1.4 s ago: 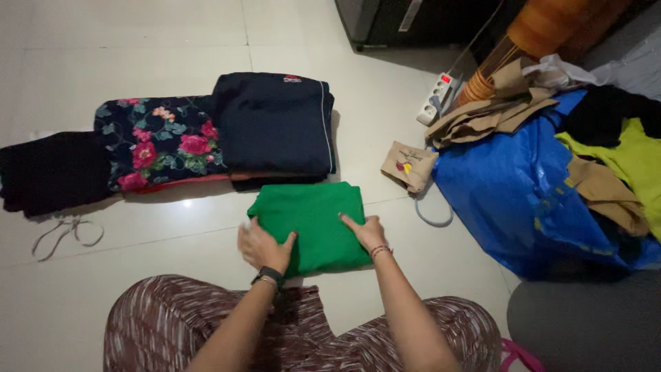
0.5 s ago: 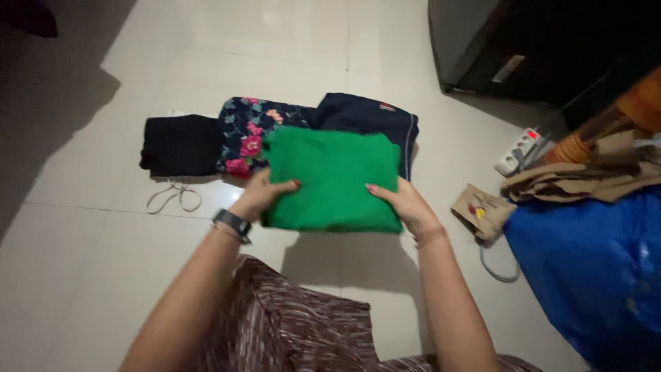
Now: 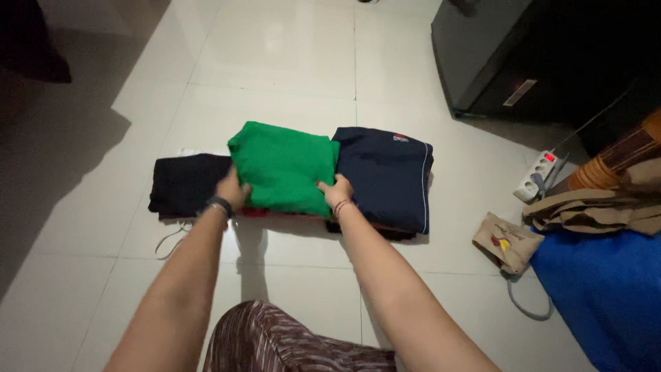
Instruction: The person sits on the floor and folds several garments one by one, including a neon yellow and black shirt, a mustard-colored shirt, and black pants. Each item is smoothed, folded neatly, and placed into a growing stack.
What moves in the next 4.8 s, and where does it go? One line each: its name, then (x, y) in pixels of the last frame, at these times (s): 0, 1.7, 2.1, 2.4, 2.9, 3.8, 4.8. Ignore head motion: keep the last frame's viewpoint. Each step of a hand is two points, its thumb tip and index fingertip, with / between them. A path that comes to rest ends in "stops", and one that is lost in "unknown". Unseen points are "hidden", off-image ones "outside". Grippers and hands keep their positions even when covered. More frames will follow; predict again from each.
green folded shirt: (284, 168) (297, 184) stops
neon yellow and black shirt: hidden outside outside (577, 289) (532, 219) (476, 247) (491, 330)
left hand: (250, 186)/(236, 159) (560, 356)/(559, 329) outside/(589, 233) (446, 221)/(452, 202) (336, 140)/(326, 96) (277, 179)/(275, 131) (325, 266)/(338, 254)
right hand: (317, 183)/(329, 176) outside unknown

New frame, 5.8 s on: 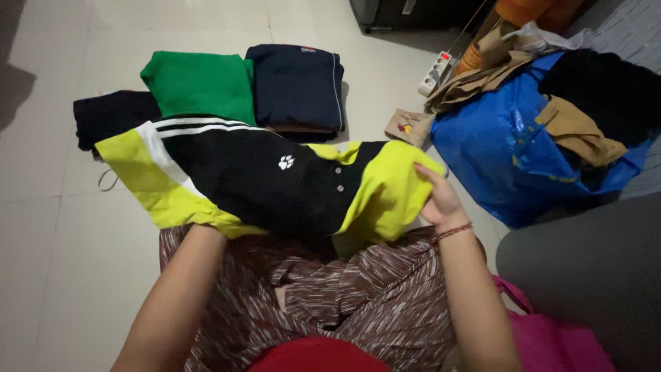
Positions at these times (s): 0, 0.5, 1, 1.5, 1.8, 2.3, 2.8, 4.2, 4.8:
neon yellow and black shirt: (284, 181) (330, 187) (330, 203) stops
left hand: (255, 146)/(273, 149) (227, 159)/(244, 160) (295, 180)/(297, 167) (314, 223)/(291, 186) (314, 224)/(292, 187) (316, 224)/(291, 188) (316, 224)/(293, 188) (329, 247)/(309, 189) (331, 247)/(309, 189)
right hand: (417, 167)/(399, 158) (470, 184)/(466, 178) (354, 169)/(350, 164) (344, 165)/(353, 148) (326, 183)/(324, 167) (361, 180)/(353, 165) (349, 195)/(361, 195) (327, 221)/(334, 207) (328, 216)/(335, 206)

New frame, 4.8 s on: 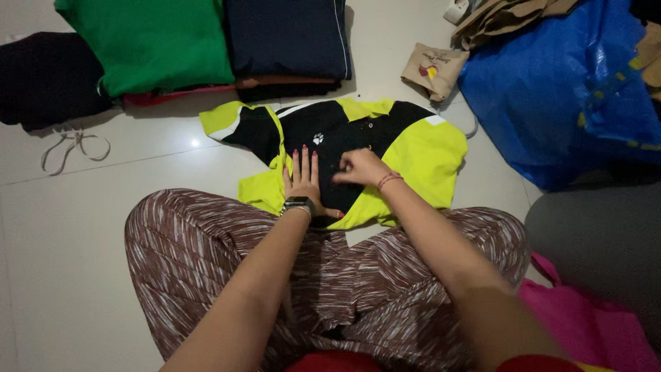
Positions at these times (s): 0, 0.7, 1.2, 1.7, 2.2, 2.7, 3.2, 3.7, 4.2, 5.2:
neon yellow and black shirt: (341, 161) (342, 160) (344, 164) (343, 163) (342, 163) (347, 167) (346, 165) (350, 164) (354, 163) outside
left hand: (341, 219)/(311, 152) (342, 218)/(311, 150) (342, 221)/(312, 153) (343, 220)/(313, 151) (343, 220)/(312, 152) (350, 183)/(346, 153) (357, 155)/(333, 125) (341, 133)/(342, 119) (348, 133)/(355, 105) unknown
right hand: (335, 181)/(342, 169) (340, 167)/(352, 159) (339, 156)/(353, 151) (339, 160)/(353, 152) (340, 164)/(350, 153) (404, 115)/(403, 112) (407, 101)/(420, 90) (424, 162)/(415, 129) (391, 157)/(399, 142) unknown

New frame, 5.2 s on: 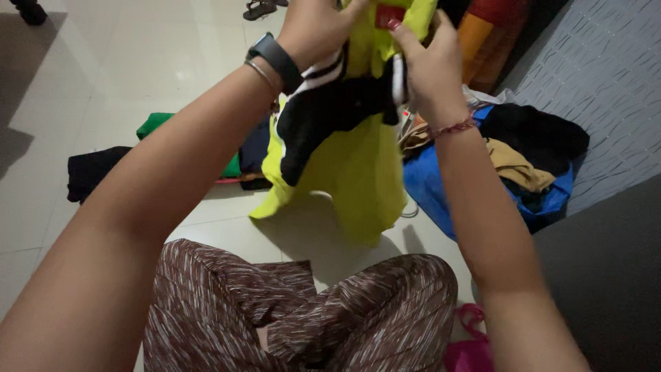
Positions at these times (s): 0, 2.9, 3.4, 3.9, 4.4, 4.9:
neon yellow and black shirt: (341, 129) (385, 96) (396, 108) (409, 123) (491, 334) (465, 300)
left hand: outside (256, 52)/(244, 37) unknown

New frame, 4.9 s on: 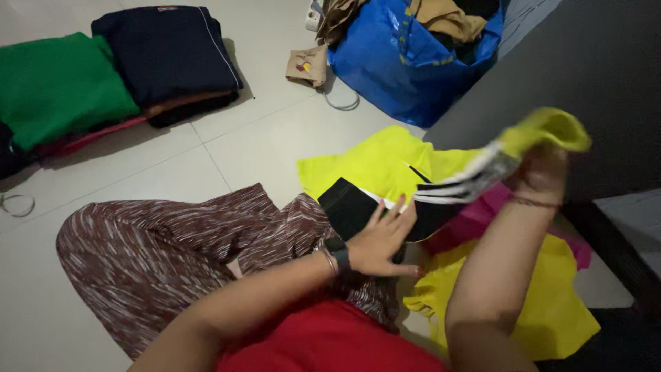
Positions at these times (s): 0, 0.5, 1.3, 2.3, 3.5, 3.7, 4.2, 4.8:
neon yellow and black shirt: (408, 181) (367, 181) (384, 190) (383, 196) (380, 181) (380, 180) (380, 185) (370, 179)
left hand: (417, 268)/(415, 203) (372, 199)/(386, 204) (373, 174)/(371, 147) (366, 209)/(396, 217) (332, 185)/(307, 162) (334, 182)/(327, 166) (310, 114)/(300, 117) (315, 163)/(325, 162)
right hand: (551, 139)/(531, 127) (341, 142)/(355, 129) (414, 187)/(413, 177) (400, 146)/(425, 137) (426, 161)/(426, 164) (425, 166)/(423, 168) (427, 169)/(423, 170) (406, 156)/(399, 155)

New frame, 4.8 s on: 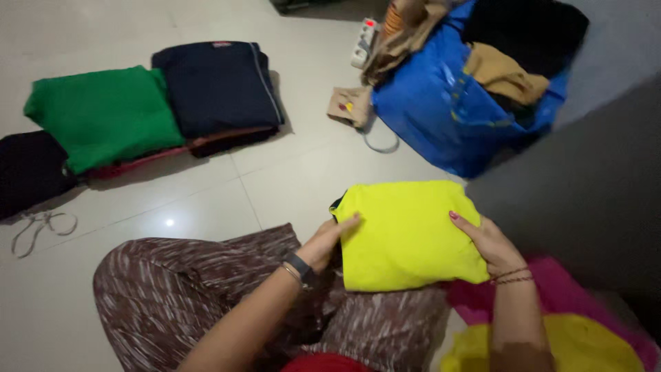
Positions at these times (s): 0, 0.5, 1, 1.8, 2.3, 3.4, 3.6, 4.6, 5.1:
neon yellow and black shirt: (409, 235) (221, 128) (110, 114) (89, 108) stops
mustard-colored shirt: (504, 74) (504, 74) (504, 74) (504, 74) (504, 74) (546, 8) outside (235, 135) (278, 85)
left hand: (353, 214)/(362, 210) (174, 130)/(169, 121) (61, 120)/(32, 128) (185, 104)/(163, 77) (275, 143)/(261, 120) (315, 141)/(302, 118) (337, 121)/(324, 89) (246, 3)/outside (157, 40)/(158, 30)
right hand: (452, 215)/(442, 211) (258, 113)/(255, 100) (146, 104)/(152, 94) (271, 85)/(200, 36) (552, 94)/(563, 25) outside outside (298, 63)/(281, 42) outside

